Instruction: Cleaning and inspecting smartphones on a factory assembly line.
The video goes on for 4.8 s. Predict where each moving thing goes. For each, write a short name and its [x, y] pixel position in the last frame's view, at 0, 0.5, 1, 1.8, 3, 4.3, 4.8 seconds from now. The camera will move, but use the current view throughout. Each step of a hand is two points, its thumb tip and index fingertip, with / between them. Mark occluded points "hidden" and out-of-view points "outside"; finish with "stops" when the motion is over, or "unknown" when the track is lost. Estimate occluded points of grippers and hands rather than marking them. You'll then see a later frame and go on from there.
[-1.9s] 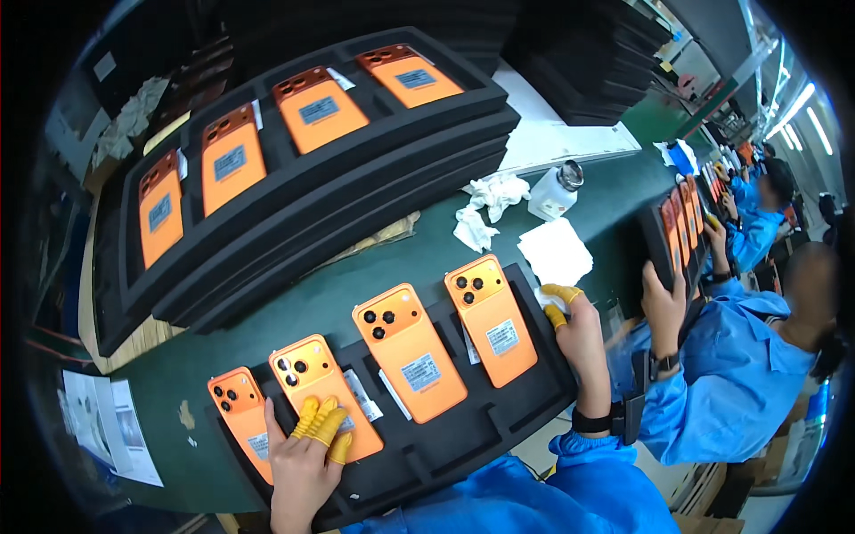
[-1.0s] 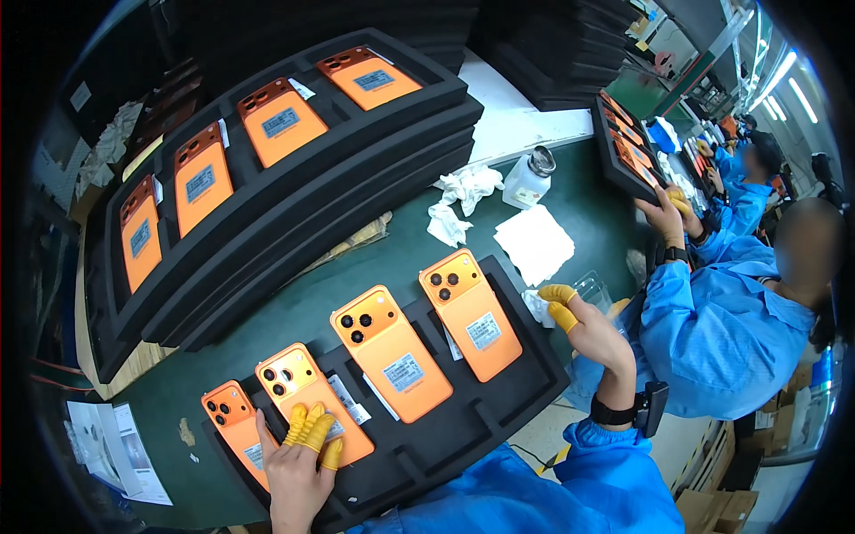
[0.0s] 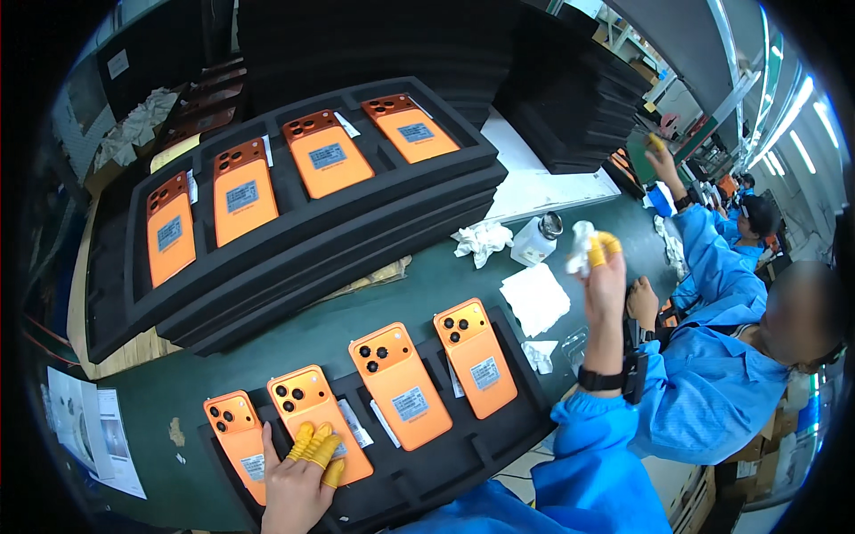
crumpled white wipe: [581, 248] [588, 210] [363, 369] [315, 392] [328, 386] [325, 396] [324, 393]
left hand: [338, 462]/[333, 439] [351, 458]/[348, 435] [357, 472]/[348, 449] stops
right hand: [581, 243]/[584, 231] [587, 211]/[587, 198] [376, 362]/[365, 343] [338, 392]/[310, 385] [352, 387]/[320, 380] [344, 388]/[315, 384] [339, 386]/[311, 383]

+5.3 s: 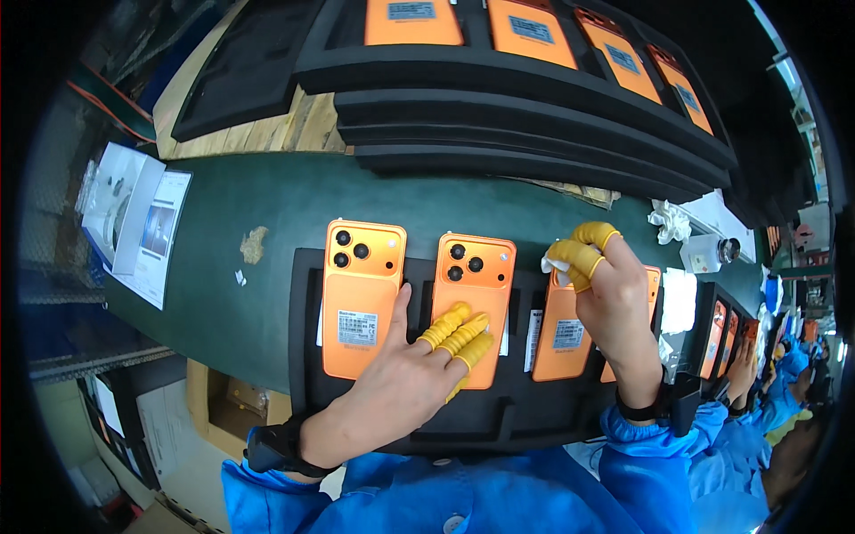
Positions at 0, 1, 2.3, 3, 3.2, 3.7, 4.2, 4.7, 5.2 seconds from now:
crumpled white wipe: [556, 263] [663, 255] [653, 234] stops
small white wipe: hidden hidden [679, 341] [474, 263] [484, 291] [487, 279] [480, 275] [452, 248] [501, 311]
left hand: [456, 381]/[475, 341] [453, 380]/[468, 344] [469, 376]/[485, 336] [457, 376]/[469, 356] [458, 375]/[475, 348] [456, 374]/[460, 362] [459, 373]/[465, 358] [462, 377]/[463, 358] [460, 375]/[466, 349]
right hand: [576, 270]/[560, 247] [664, 251]/[669, 237] [677, 330]/[681, 324] [497, 279]/[477, 257] [511, 299]/[488, 279] [506, 291]/[490, 266] [505, 295]/[484, 267] [491, 270]/[467, 244] [524, 313]/[514, 297]

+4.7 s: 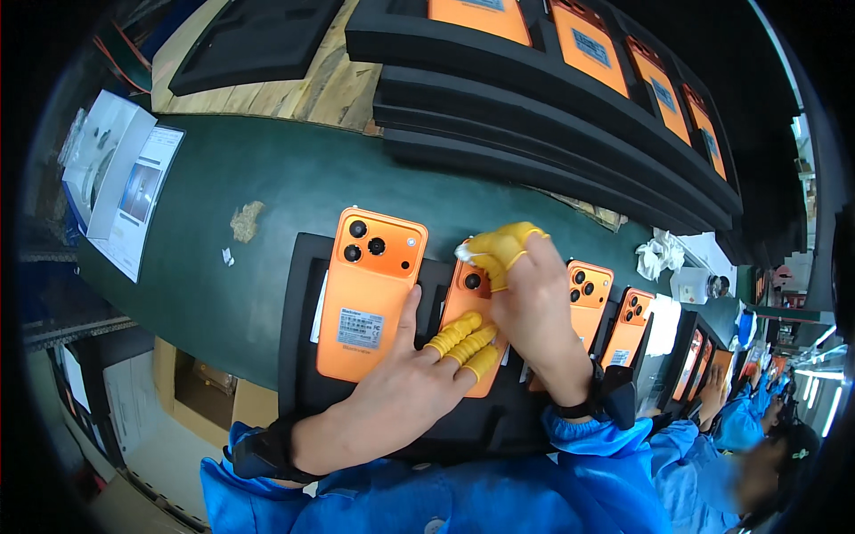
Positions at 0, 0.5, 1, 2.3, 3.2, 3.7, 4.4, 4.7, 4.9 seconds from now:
small white wipe: [465, 252] [508, 322] [390, 220] [390, 271] [469, 306] [495, 379] [606, 325] [555, 418] [645, 363]
left hand: [459, 384]/[461, 365] [457, 383]/[465, 356] [389, 388]/[387, 357] [258, 379]/[242, 339] [319, 346]/[326, 315] [318, 329]/[319, 295] [262, 286]/[259, 248] [245, 274]/[242, 239] [236, 268]/[232, 229]
right hand: [500, 279]/[482, 251] [528, 326]/[523, 311] [417, 241]/[404, 227] [403, 302]/[385, 283] [485, 337]/[482, 328] [526, 387]/[521, 374] [616, 352]/[626, 338] [582, 427]/[585, 418] [651, 369]/[659, 360]

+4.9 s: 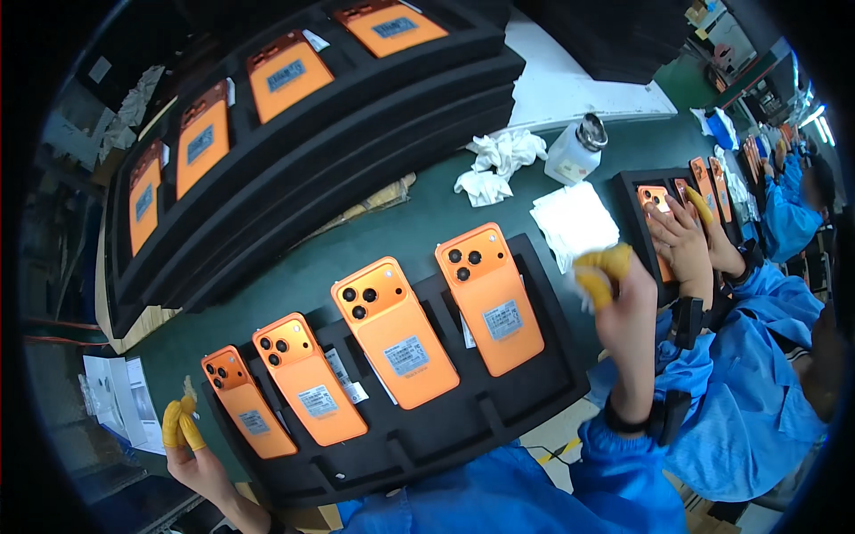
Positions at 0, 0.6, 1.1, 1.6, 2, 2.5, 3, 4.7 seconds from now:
black foam tray of orange phones: [377, 384] [394, 384] [401, 376] [415, 374] [403, 373] [385, 211] [487, 102] [642, 151]
left hand: [185, 423]/[173, 404] [243, 470]/[237, 460] [251, 463]/[239, 448] [248, 456]/[249, 444] [242, 462]/[233, 432] [154, 468]/[159, 413] [193, 295]/[238, 232] [572, 148]/[557, 124]
right hand: [581, 292]/[581, 276] [603, 308]/[618, 261] [573, 347]/[588, 331] [578, 342]/[584, 326] [574, 347]/[586, 327] [746, 191]/[696, 131] [704, 156]/[692, 127] [720, 201]/[713, 180]

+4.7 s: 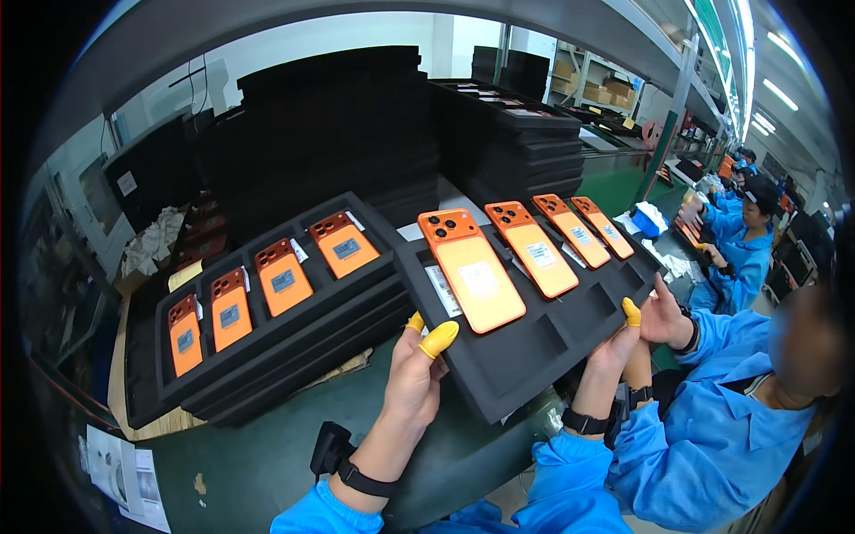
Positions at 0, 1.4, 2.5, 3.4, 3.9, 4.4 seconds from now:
black foam tray of orange phones: [534, 296] [610, 288] [424, 313] stops
black foam tray of orange phones: [261, 304] [261, 304] [303, 502] [314, 502] stops
orange smartphone: [282, 278] [282, 278] [282, 278] [323, 497] [331, 492] [348, 476]
orange smartphone: [343, 244] [343, 244] [343, 244] [399, 471] [377, 479] [361, 471]
left hand: [445, 326]/[445, 308] [577, 322]/[575, 314] outside/[179, 533] [366, 514]/[314, 479] [336, 519]/[288, 456] [329, 500]/[300, 439]
right hand: [627, 300]/[619, 284] [568, 444]/[562, 417] [482, 476]/[493, 437] [390, 499]/[380, 456] [363, 510]/[356, 448] [341, 501]/[341, 451]

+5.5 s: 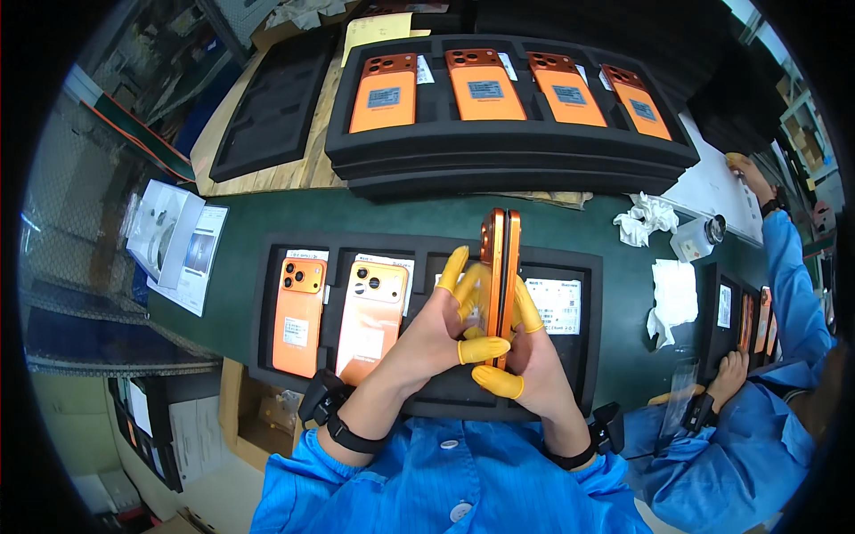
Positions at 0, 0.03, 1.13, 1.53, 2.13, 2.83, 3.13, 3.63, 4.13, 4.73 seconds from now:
orange smartphone: [494, 287] [499, 287] [516, 295] [516, 301] [514, 315] [510, 345] [504, 326] [483, 296] [456, 277] [403, 273]
orange smartphone: [509, 287] [514, 287] [529, 296] [530, 302] [529, 317] [524, 348] [516, 328] [498, 295] [473, 273] [401, 252]
crumpled white wipe: [633, 228] [633, 228] [637, 229] [518, 298] [519, 316] [562, 257] [590, 276] [488, 360] [479, 377] [436, 297]
left hand: [507, 347]/[471, 249] [510, 352]/[479, 258] [532, 346]/[513, 271] [529, 351]/[515, 290] [527, 372]/[511, 293] [514, 404]/[514, 316] [517, 386]/[509, 303] [481, 324]/[486, 283] [482, 303]/[485, 271] [345, 252]/[398, 236]
right hand: [472, 376]/[505, 277] [472, 377]/[508, 277] [641, 237]/[645, 227] [546, 321]/[529, 292] [544, 333]/[533, 302] [572, 280]/[569, 252] [571, 273]/[581, 256] [505, 372]/[495, 349] [497, 394]/[485, 368] [432, 315]/[453, 292]

